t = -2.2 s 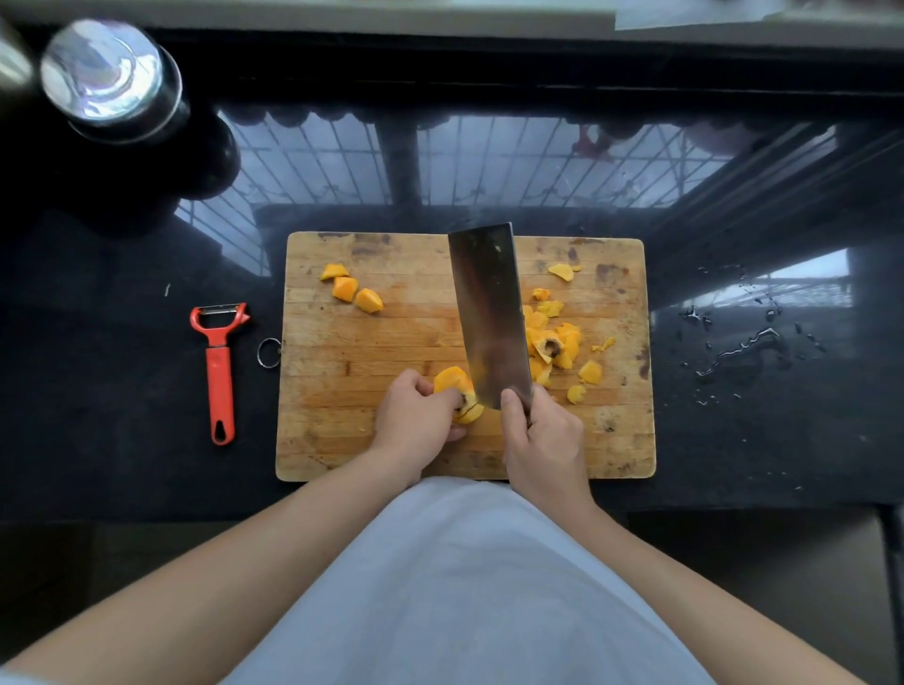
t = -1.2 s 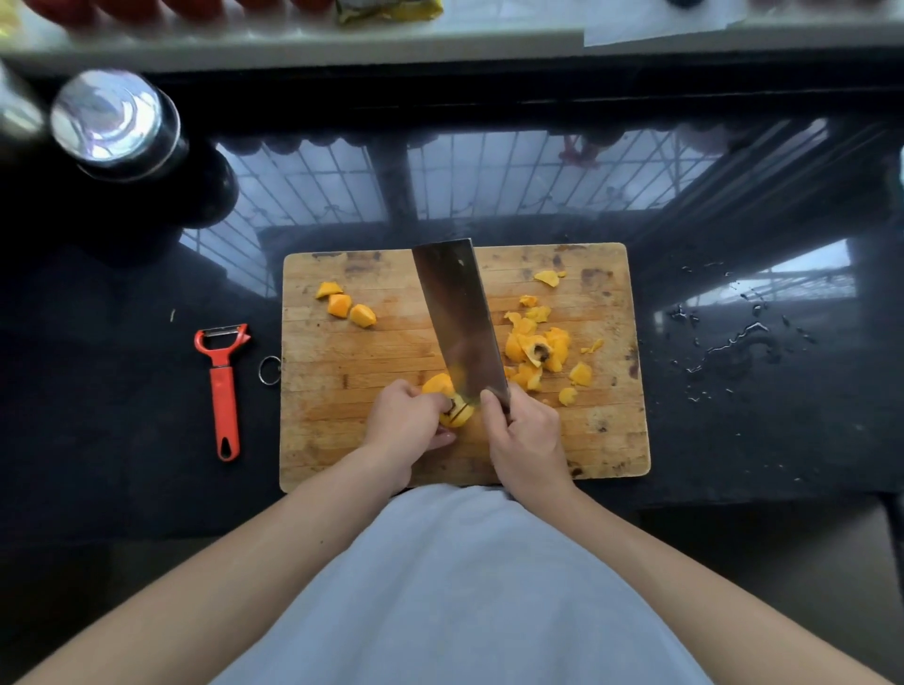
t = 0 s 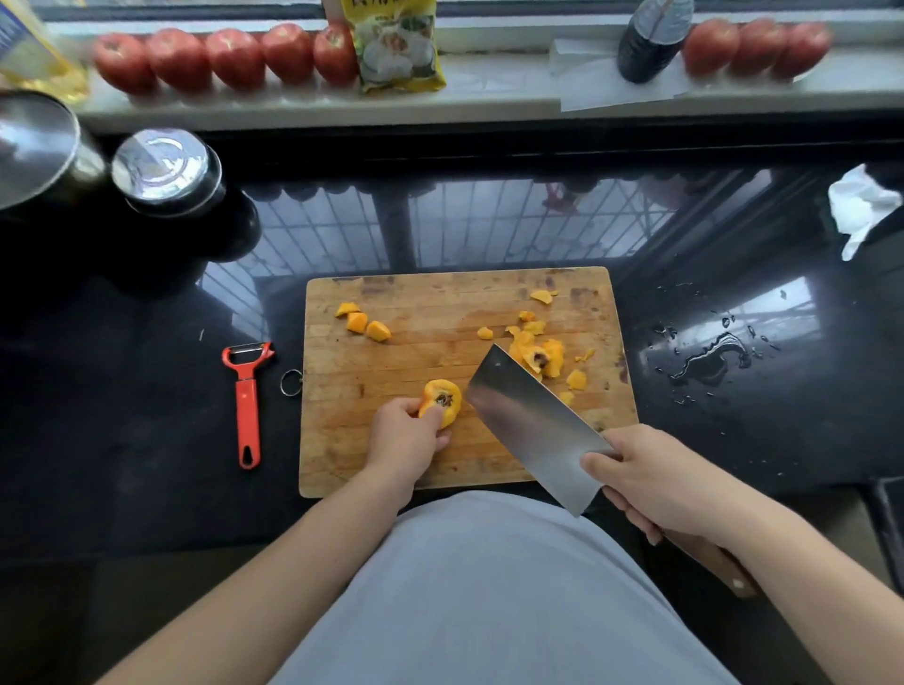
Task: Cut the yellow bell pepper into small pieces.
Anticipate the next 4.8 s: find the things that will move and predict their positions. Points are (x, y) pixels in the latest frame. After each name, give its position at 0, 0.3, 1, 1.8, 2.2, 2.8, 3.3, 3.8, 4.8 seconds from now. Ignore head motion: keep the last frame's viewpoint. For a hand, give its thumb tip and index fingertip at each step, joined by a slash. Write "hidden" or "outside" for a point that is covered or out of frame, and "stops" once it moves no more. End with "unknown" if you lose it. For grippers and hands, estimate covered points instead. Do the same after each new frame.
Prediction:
steel cleaver with wooden handle: (551, 441) (551, 440) (543, 429) (539, 428) (544, 439) (534, 435) (527, 426) (521, 376) (478, 417)
yellow bell pepper section with stem core: (442, 403) (444, 404) (449, 405) (449, 403) (448, 403) (447, 402) (445, 396) (423, 392) (445, 412)
left hand: (435, 402)/(433, 397) (431, 402)/(429, 406) (435, 392)/(437, 381) (434, 391)/(434, 382) (432, 392)/(435, 387) (433, 393)/(430, 403) (455, 396)/(436, 402) (432, 394)/(409, 393) (438, 406)/(438, 412)
right hand: (593, 459)/(610, 486) (588, 455)/(607, 479) (580, 443)/(601, 465) (570, 440)/(588, 461) (571, 457)/(584, 458) (560, 451)/(564, 462) (551, 441)/(563, 455) (573, 395)/(577, 415) (526, 459)/(538, 474)

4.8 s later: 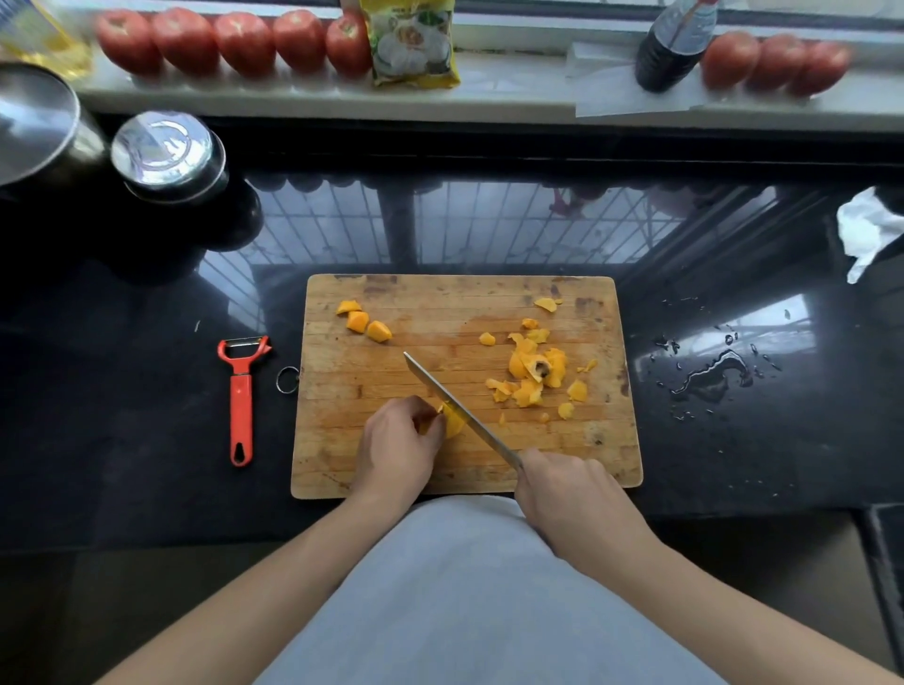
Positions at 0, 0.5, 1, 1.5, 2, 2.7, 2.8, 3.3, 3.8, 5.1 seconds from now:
steel cleaver with wooden handle: (477, 427) (473, 423) (463, 417) (468, 401) (470, 435) (472, 452) (472, 450) (464, 439) (461, 414) (467, 444)
yellow bell pepper section with stem core: (444, 418) (449, 413) (455, 421) (437, 442) (443, 435) (444, 433) (443, 433) (444, 431) (435, 445) (449, 442)
left hand: (436, 412)/(436, 418) (440, 408)/(436, 409) (445, 415)/(441, 416) (428, 431)/(424, 453) (445, 443)/(457, 462) (447, 424)/(455, 455) (447, 424)/(455, 453) (443, 419)/(452, 447) (426, 446)/(441, 462) (432, 427)/(422, 431)
right hand: (524, 471)/(536, 488) (532, 467)/(534, 482) (512, 454)/(514, 468) (497, 439)/(506, 457) (523, 476)/(532, 490) (561, 532)/(552, 517) (558, 532)/(547, 503) (523, 470)/(532, 486) (492, 448)/(501, 465) (521, 488)/(527, 502)

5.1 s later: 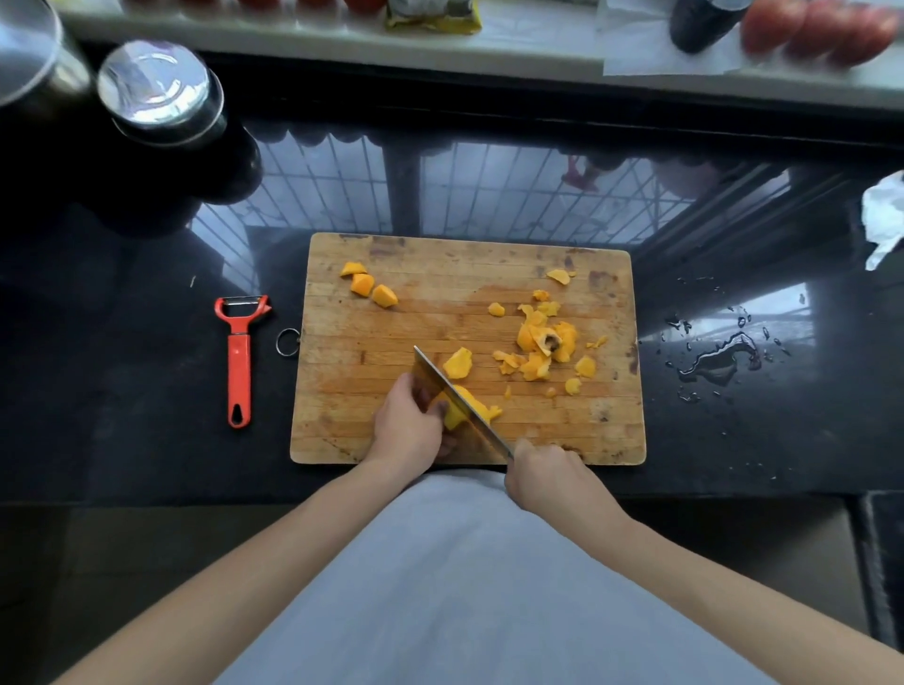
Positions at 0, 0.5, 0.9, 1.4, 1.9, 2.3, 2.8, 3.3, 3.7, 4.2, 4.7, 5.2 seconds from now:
steel cleaver with wooden handle: (472, 415) (471, 391) (477, 404) (463, 398) (532, 405) (569, 374) (475, 368) (472, 363) (463, 353) (553, 335) (564, 362) (563, 376)
yellow bell pepper section with stem core: (453, 412) (444, 414) (417, 415) stops
pale yellow pepper chunk: (458, 364) (458, 364) (458, 364) (458, 364) (458, 364) (458, 364) hidden hidden hidden (472, 356) (372, 314) (372, 314)
large yellow pepper chunk: (473, 403) (472, 396) (472, 391) (431, 370) (390, 350) (359, 334) stops
left hand: (436, 397)/(426, 401) (449, 425)/(437, 412) (315, 359)/(323, 352) (456, 355)/(464, 360) (406, 313)/(423, 299) (446, 348)/(434, 336) (442, 354)/(448, 366) (445, 350)/(448, 353) (449, 352)/(444, 347) (471, 359)/(457, 350) (492, 442)/(509, 415) (400, 351)/(415, 344)
right hand: (524, 462)/(530, 476) (505, 426)/(514, 444) (548, 445)/(529, 410) (550, 420)/(538, 409) (591, 449)/(598, 437) (589, 425)/(591, 430) (516, 417)/(516, 414) (519, 414)/(519, 414) (513, 404)/(505, 399) (567, 376)/(561, 411) (580, 404)/(569, 438) (578, 415)/(567, 446)

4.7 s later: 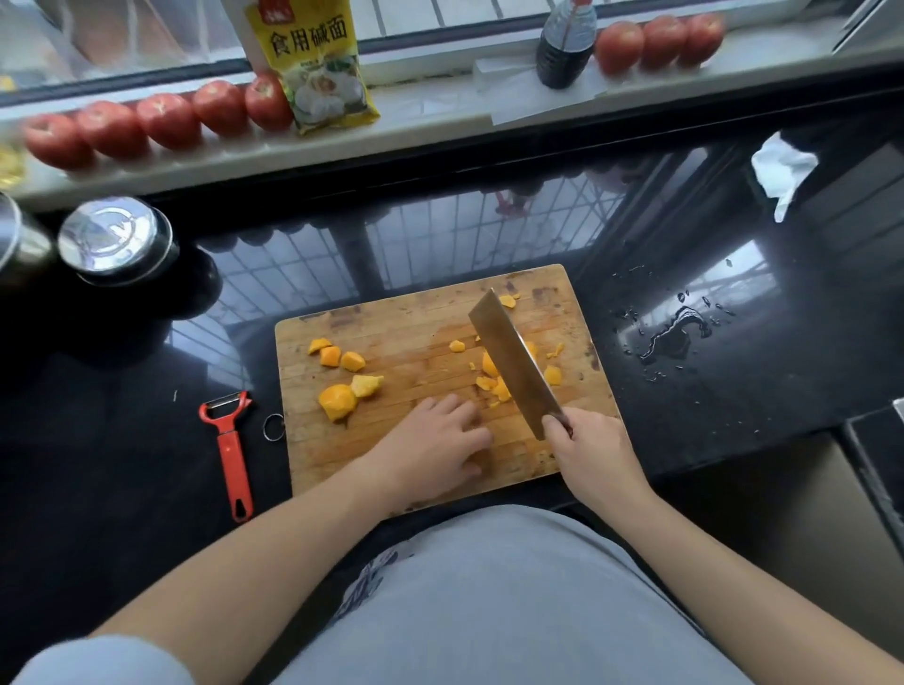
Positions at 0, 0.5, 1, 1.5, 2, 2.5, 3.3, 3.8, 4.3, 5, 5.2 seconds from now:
steel cleaver with wooden handle: (523, 377) (525, 390) (506, 405) (490, 414) (495, 419) (484, 428) (455, 443) (452, 433) (432, 451) (478, 456) (495, 442)
yellow bell pepper section with stem core: (406, 462) (406, 462) (411, 446) (415, 455) (423, 435) (435, 438) (432, 437) (433, 436) (373, 478) (365, 478) (363, 479)
left hand: (482, 469)/(491, 439) (377, 407)/(389, 397) (406, 459)/(403, 424) (427, 492)/(431, 458) (416, 445)/(414, 424) (422, 440)/(415, 444) (427, 426)/(421, 430) (425, 437)/(418, 421) (360, 474)/(355, 475) (491, 410)/(481, 407) (505, 380)/(488, 412)
right hand: (547, 411)/(546, 445) (548, 422)/(547, 453) (535, 438)/(546, 475) (517, 447)/(522, 478) (525, 447)/(534, 484) (521, 460)/(545, 490) (538, 492)/(538, 483) (541, 485)/(526, 467) (491, 452)/(482, 440) (532, 419)/(525, 426) (561, 408)/(559, 418)

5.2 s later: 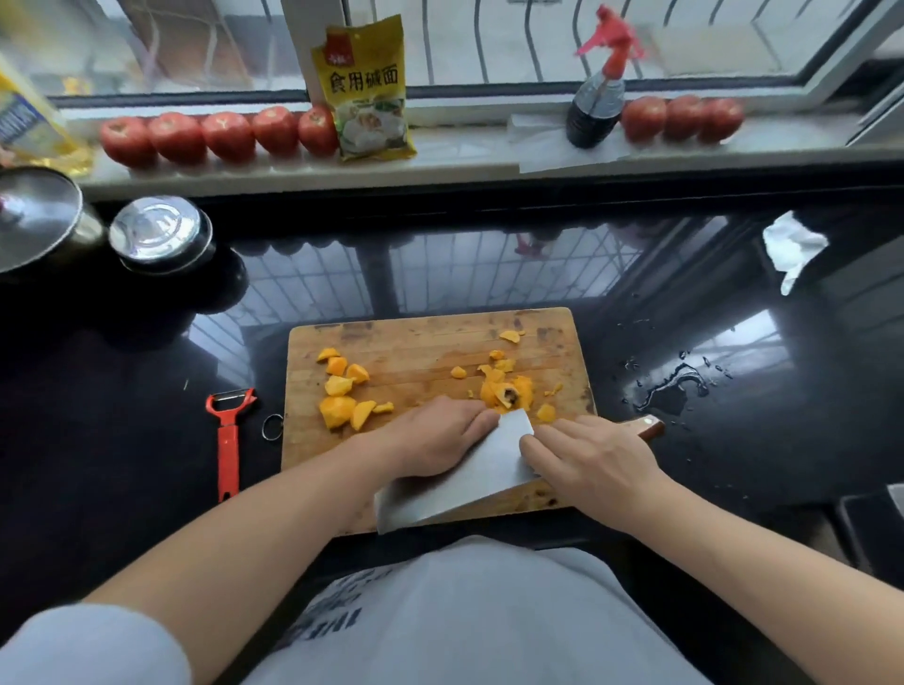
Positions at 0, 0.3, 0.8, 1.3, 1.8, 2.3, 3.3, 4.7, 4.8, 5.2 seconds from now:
steel cleaver with wooden handle: (480, 469) (548, 457) (555, 456) (547, 439) (503, 435) (500, 439) (553, 347) (521, 344) (549, 328) (603, 386)
yellow bell pepper section with stem core: (349, 490) (346, 490) (346, 490) (346, 490) (346, 490) (361, 485) (524, 436) stops
pile of yellow pepper scraps: (506, 393) (506, 393) (506, 393) (506, 393) (506, 393) (506, 393) (515, 393) (528, 407) stops
small orange-yellow pepper strip: (427, 443) (427, 443) (427, 443) (427, 443) (382, 417) stops
left hand: (497, 410)/(477, 439) (512, 373)/(503, 393) (514, 353)/(511, 369) (432, 400)/(443, 380) (377, 419)/(391, 400) (362, 490)/(360, 469) (421, 437)/(408, 415) (403, 495)/(400, 469) (425, 470)/(422, 449) (492, 421)/(468, 389)
right hand: (547, 444)/(544, 453) (640, 445)/(628, 462) (619, 493)/(621, 482) (570, 487)/(568, 503) (525, 484)/(521, 507) (523, 489)/(521, 513) (591, 362)/(587, 355) (562, 329)/(560, 330) (593, 334)/(604, 340) (630, 410)/(611, 377)

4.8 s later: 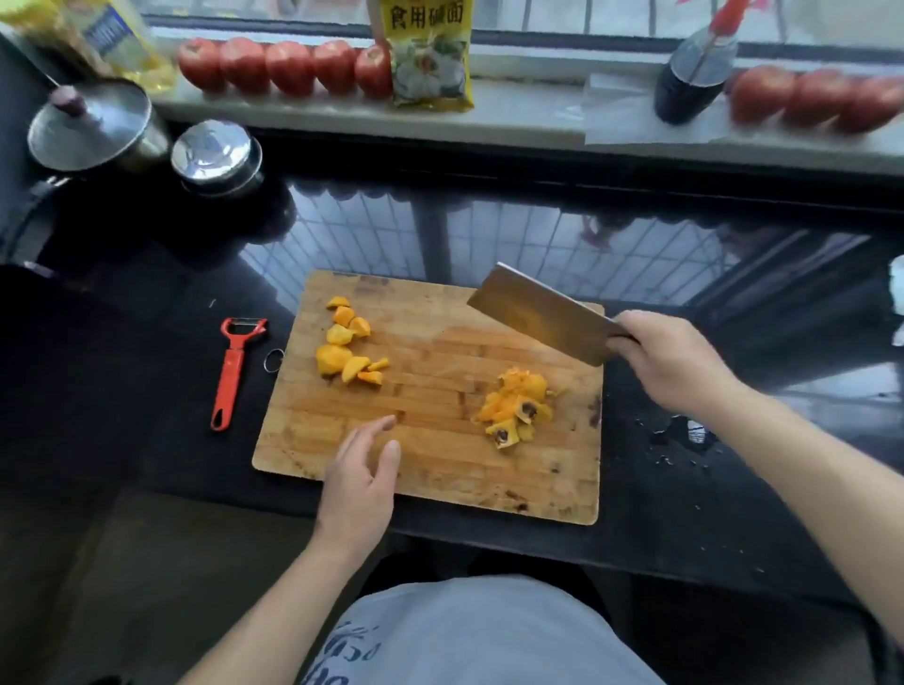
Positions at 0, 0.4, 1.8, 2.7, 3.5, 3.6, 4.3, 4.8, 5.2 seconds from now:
steel cleaver with wooden handle: (562, 322) (614, 400) (338, 525) outside outside outside outside (428, 582) (495, 461)
pile of yellow pepper scraps: (516, 401) (516, 401) (310, 475) outside outside outside outside hidden hidden
left hand: (390, 439)/(395, 417) (474, 408)/(464, 369) (290, 466)/(295, 415) outside outside outside outside (265, 577)/(278, 579) (336, 407)/(353, 388)
right hand: (612, 340)/(621, 349) (639, 435)/(625, 393) (350, 583)/(322, 515) outside outside outside outside (438, 627)/(439, 613) (508, 513)/(503, 501)

